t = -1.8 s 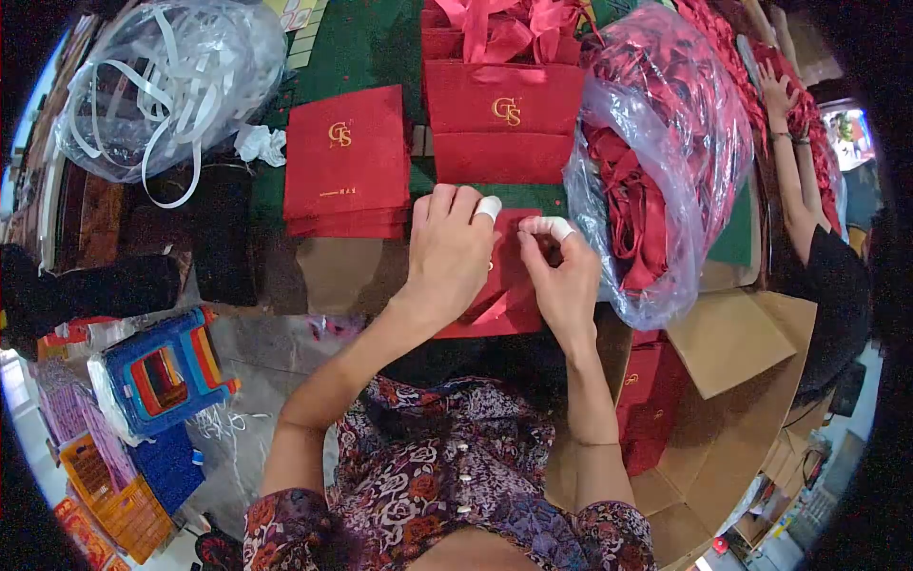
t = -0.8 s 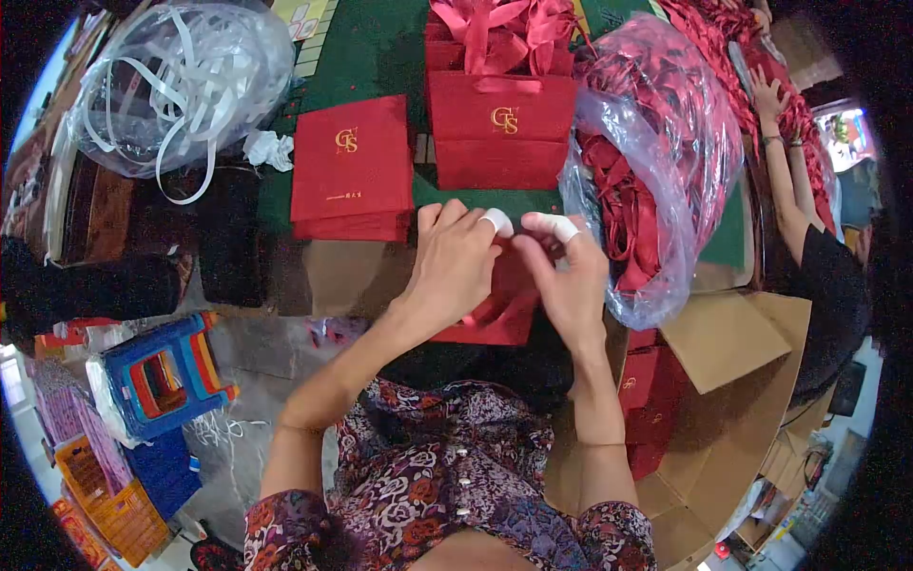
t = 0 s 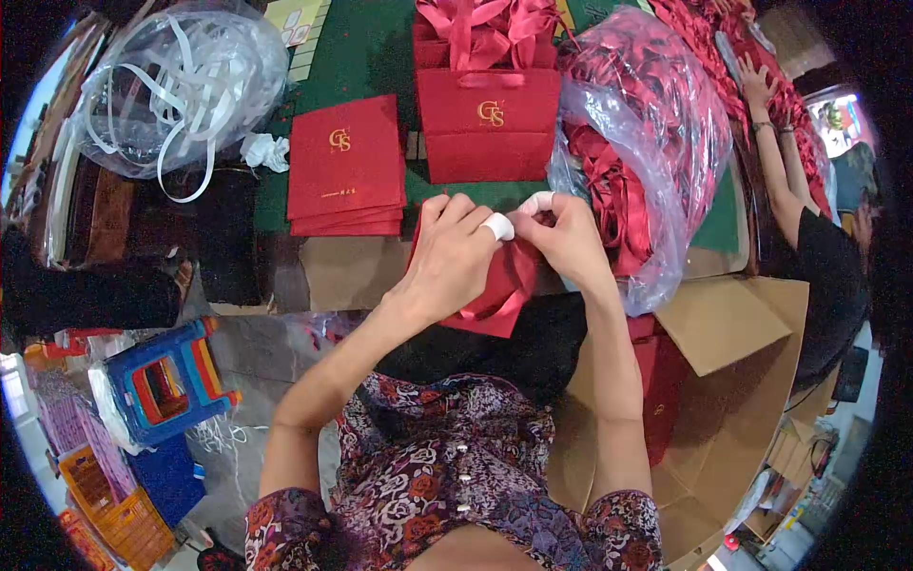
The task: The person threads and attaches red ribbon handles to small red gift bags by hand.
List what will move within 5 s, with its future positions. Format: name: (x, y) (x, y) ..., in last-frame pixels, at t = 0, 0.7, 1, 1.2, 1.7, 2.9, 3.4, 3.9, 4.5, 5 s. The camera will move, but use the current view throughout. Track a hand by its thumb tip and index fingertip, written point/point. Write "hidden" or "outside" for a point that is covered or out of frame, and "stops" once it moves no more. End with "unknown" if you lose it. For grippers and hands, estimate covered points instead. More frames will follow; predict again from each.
small red gift bag with gold logo: (481, 280) (487, 276) (488, 280) (504, 277) (504, 280) (500, 285) (505, 294) (510, 299) stops
red satin ribbon handle: (499, 301) (471, 271) (454, 241) (467, 248) (506, 250) (501, 257) (514, 266) (519, 270) (538, 260) (528, 257)
left hand: (494, 247)/(501, 233) (439, 228)/(453, 207) (446, 270)/(431, 240) (457, 272)/(438, 240) (459, 257)/(455, 219) (468, 242)/(461, 233) (465, 246)/(466, 236) (469, 253)/(470, 245) (471, 260)/(469, 252) (474, 271)/(471, 252)
right hand: (517, 221)/(521, 225) (501, 258)/(504, 243) (465, 218)/(472, 207) (451, 216)/(462, 204) (491, 246)/(495, 234) (484, 253)/(494, 247) (500, 262)/(504, 252) (495, 264)/(504, 257) (484, 270)/(498, 263) (495, 272)/(498, 262)

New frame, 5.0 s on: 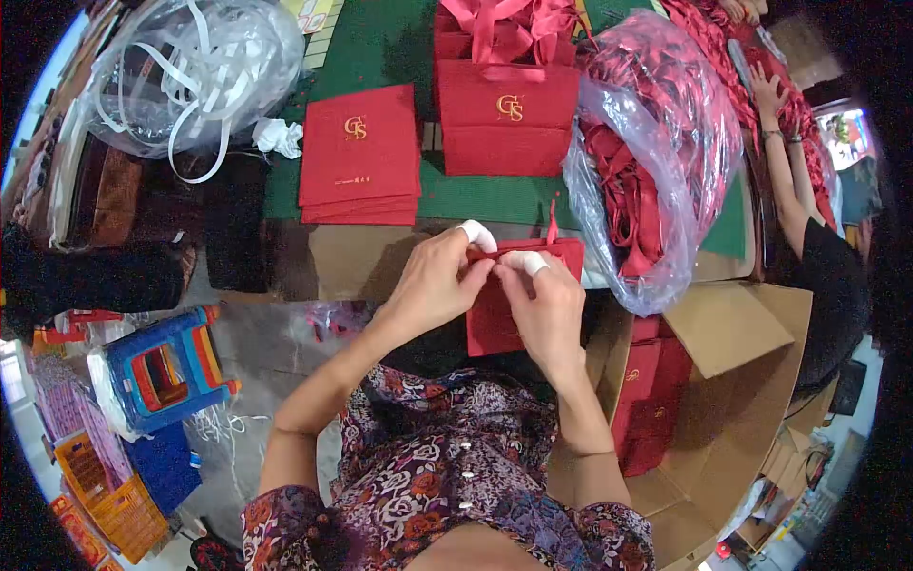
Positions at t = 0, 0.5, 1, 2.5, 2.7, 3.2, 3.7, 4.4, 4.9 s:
small red gift bag with gold logo: (519, 300) (506, 302) (496, 302) (497, 300) (501, 292) (494, 322) (482, 282) (484, 271) (485, 272)
red satin ribbon handle: (542, 253) (512, 318) (503, 294) (507, 294) (511, 287) (521, 212) (517, 179) (479, 173) (479, 173)
left hand: (488, 264)/(486, 245) (497, 282)/(495, 266) (483, 266)/(479, 252) (495, 224)/(488, 213) (475, 253)/(452, 196) (473, 321)/(450, 260) (447, 245)/(450, 205) (502, 286)/(504, 264) (491, 254)/(494, 211)
right hand: (509, 266)/(512, 256) (511, 261)/(511, 255) (497, 194)/(498, 200) (516, 208)/(510, 202) (533, 203)/(527, 203) (537, 154)/(532, 152) (451, 347)/(501, 228) (615, 199)/(606, 177) (592, 210)/(588, 189)

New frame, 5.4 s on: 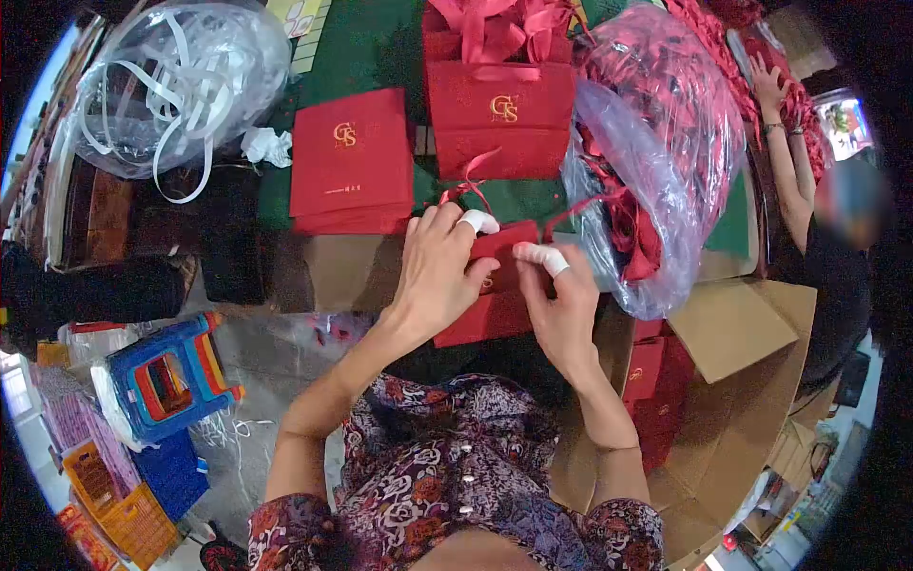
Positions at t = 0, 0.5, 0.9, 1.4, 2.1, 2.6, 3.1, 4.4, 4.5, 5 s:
red satin ribbon handle: (568, 216) (571, 208) (568, 206) (571, 209) (521, 245) (491, 247) (493, 273) (462, 239) (465, 239) (472, 236)
left hand: (487, 263)/(485, 228) (492, 261)/(495, 235) (485, 262)/(488, 242) (492, 280)/(502, 264) (498, 262)/(487, 248) (479, 259)/(468, 230) (495, 316)/(503, 299) (420, 257)/(416, 230) (420, 258)/(418, 235) (427, 251)/(428, 242)
right hand: (524, 266)/(524, 253) (518, 253)/(532, 251) (506, 253)/(522, 240) (518, 256)/(521, 248) (544, 229)/(549, 224) (500, 228)/(503, 228) (494, 183)/(497, 190) (453, 257)/(461, 248) stops

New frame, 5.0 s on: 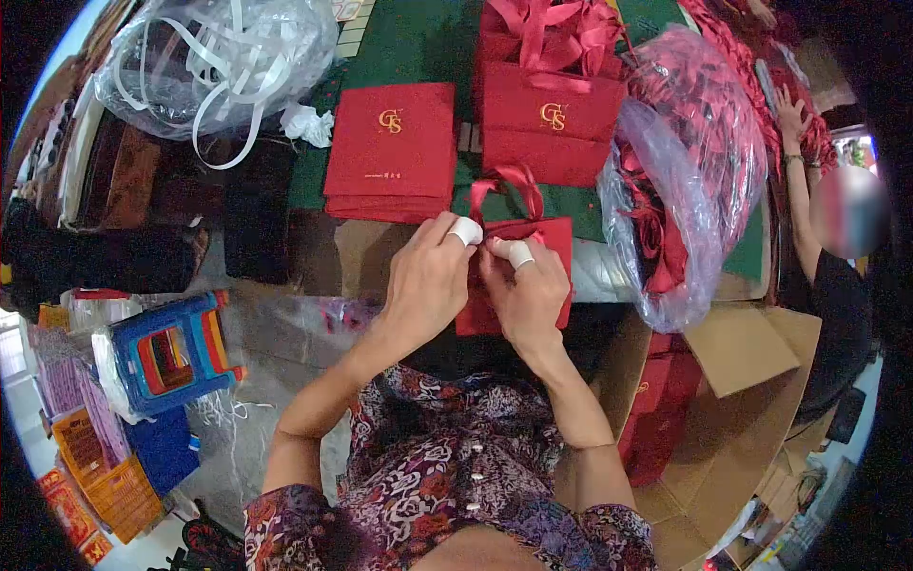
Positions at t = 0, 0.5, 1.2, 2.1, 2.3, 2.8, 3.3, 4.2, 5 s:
small red gift bag with gold logo: (509, 280) (515, 281) (520, 305) (522, 298) (524, 299) (522, 303) (526, 295) (542, 295) (541, 307)
red satin ribbon handle: (506, 178) (506, 178) (511, 211) (538, 211) (540, 211) (552, 209) (547, 206) (580, 205) (563, 162)
red satin ribbon handle: (511, 236) (509, 238) (518, 294) (518, 268) (520, 269) (530, 266) (544, 239) (561, 260) (561, 205)
left hand: (467, 245)/(469, 236) (474, 255)/(471, 239) (500, 282)/(496, 269) (520, 233)/(510, 213) (521, 234)/(515, 216) (524, 233)/(514, 220) (525, 239)/(517, 234) (506, 329)/(498, 250) (513, 342)/(502, 255)
right hand: (489, 255)/(498, 246) (503, 257)/(507, 241) (514, 260)/(517, 254) (578, 191)/(575, 193) (575, 203)/(579, 207) (566, 225)/(582, 220) (541, 234)/(545, 213) (596, 165)/(591, 166) (564, 197)/(528, 180)

